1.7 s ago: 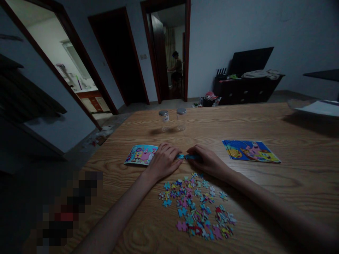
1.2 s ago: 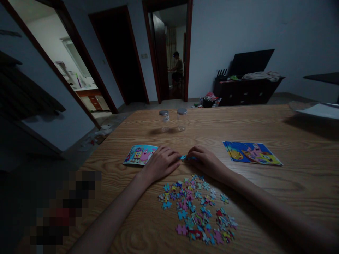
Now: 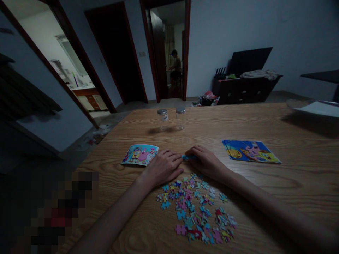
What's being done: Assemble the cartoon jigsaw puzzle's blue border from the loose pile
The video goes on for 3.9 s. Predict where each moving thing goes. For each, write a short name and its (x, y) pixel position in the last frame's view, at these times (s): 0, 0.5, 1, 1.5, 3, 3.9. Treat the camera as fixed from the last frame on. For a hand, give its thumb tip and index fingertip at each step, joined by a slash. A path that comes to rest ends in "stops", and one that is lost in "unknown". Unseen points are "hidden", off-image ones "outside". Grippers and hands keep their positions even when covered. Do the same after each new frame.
blue and pink joined puzzle strip: (189, 157) (189, 157) (186, 157) (181, 157) (198, 160) (198, 160)
blue joined puzzle strip: hidden hidden (170, 158) (171, 158) (179, 157) (176, 158)
left hand: (184, 170)/(183, 162) (183, 170)/(184, 162) (174, 161)/(173, 153) (170, 160)/(168, 158) (175, 162)/(178, 160) (179, 224)/(185, 211)
right hand: (191, 159)/(187, 157) (190, 160)/(186, 158) (191, 158)/(187, 156) (189, 164)/(180, 162) (217, 167)/(210, 167) (221, 213)/(213, 212)

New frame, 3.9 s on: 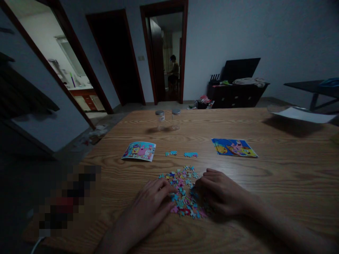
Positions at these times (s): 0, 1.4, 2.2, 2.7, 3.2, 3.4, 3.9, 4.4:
single blue puzzle piece: hidden hidden hidden (175, 195) (188, 167) (188, 164) (184, 152) (175, 152)
left hand: (172, 203)/(178, 194) (174, 208)/(181, 201) (174, 205)/(179, 201) (178, 199)/(179, 197) (187, 170)/(185, 170) (186, 164)/(184, 165) (183, 153)/(183, 156) (171, 153)/(174, 151)
right hand: (207, 194)/(201, 194) (200, 203)/(202, 205) (196, 225)/(189, 221) (195, 217)/(188, 216) (204, 190)/(187, 174) (201, 184)/(186, 170) (188, 155)/(185, 152) (183, 154)/(180, 152)

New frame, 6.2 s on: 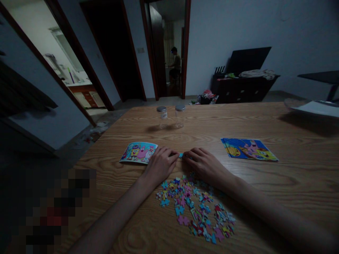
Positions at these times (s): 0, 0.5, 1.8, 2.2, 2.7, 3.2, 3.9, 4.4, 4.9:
left hand: (176, 161)/(180, 156) (176, 161)/(180, 157) (168, 156)/(171, 152) (170, 157)/(171, 156) (170, 157)/(168, 156) (168, 157)/(169, 155) (167, 156)/(168, 155) (169, 157)/(168, 154) (183, 164)/(179, 167)
right hand: (189, 166)/(184, 162) (195, 158)/(188, 153) (195, 159)/(190, 156) (196, 158)/(191, 155) (197, 158)/(191, 156) (197, 159)/(190, 157) (198, 161)/(190, 155) (197, 158)/(192, 154) (228, 190)/(224, 194)

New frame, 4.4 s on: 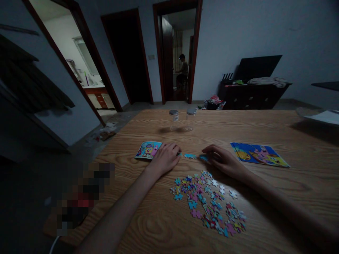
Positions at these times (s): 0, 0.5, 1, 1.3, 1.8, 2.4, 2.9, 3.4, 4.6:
left hand: (181, 156)/(180, 154) (196, 163)/(191, 166) (192, 169)/(184, 178) (195, 174)/(187, 182) (193, 174)/(186, 181) (192, 162)/(188, 178) (198, 179)/(191, 179) (189, 209)/(186, 206) (196, 153)/(197, 151)
right hand: (208, 158)/(203, 154) (240, 188)/(235, 193) (239, 186)/(240, 200) (240, 192)/(239, 205) (238, 191)/(238, 207) (234, 185)/(226, 186) (234, 221)/(236, 224) (228, 216)/(229, 221) (229, 187)/(220, 184)

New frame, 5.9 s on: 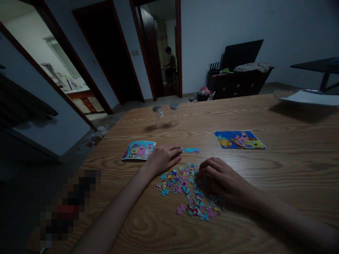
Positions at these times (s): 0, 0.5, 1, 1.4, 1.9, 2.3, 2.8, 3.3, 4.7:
left hand: (181, 158)/(183, 152) (182, 159)/(183, 153) (181, 156)/(182, 154) (183, 160)/(186, 154) (185, 163)/(185, 153) (185, 162)/(183, 155) (184, 162)/(183, 154) (177, 150)/(179, 142) (183, 154)/(185, 147)
right hand: (207, 178)/(199, 178) (201, 158)/(195, 158) (190, 151)/(188, 149) (190, 152)/(188, 151) (191, 153)/(186, 151) (192, 152)/(186, 152) (192, 152)/(188, 151) (193, 153)/(185, 151) (190, 152)/(189, 153)

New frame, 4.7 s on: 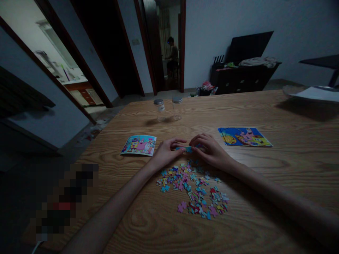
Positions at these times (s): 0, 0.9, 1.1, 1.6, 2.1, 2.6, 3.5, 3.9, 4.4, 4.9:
blue joined puzzle strip: (183, 149) (178, 144) (178, 143) (178, 146) (184, 147) (184, 146) (180, 148) stops
left hand: (185, 150)/(187, 142) (180, 144)/(180, 142) (175, 140)/(178, 140) (171, 140)/(176, 138) (181, 149)/(183, 148) (183, 151)/(186, 149) (167, 148)/(168, 146) (167, 150)/(167, 148) (169, 148)/(166, 146) (168, 142)/(166, 144)
right hand: (192, 148)/(191, 149) (196, 145)/(191, 144) (198, 148)/(189, 144) (196, 148)/(192, 144) (192, 148)/(189, 145) (193, 150)/(185, 151) (195, 151)/(186, 150) (195, 148)/(188, 149) (212, 167)/(208, 170) (225, 181)/(213, 174)

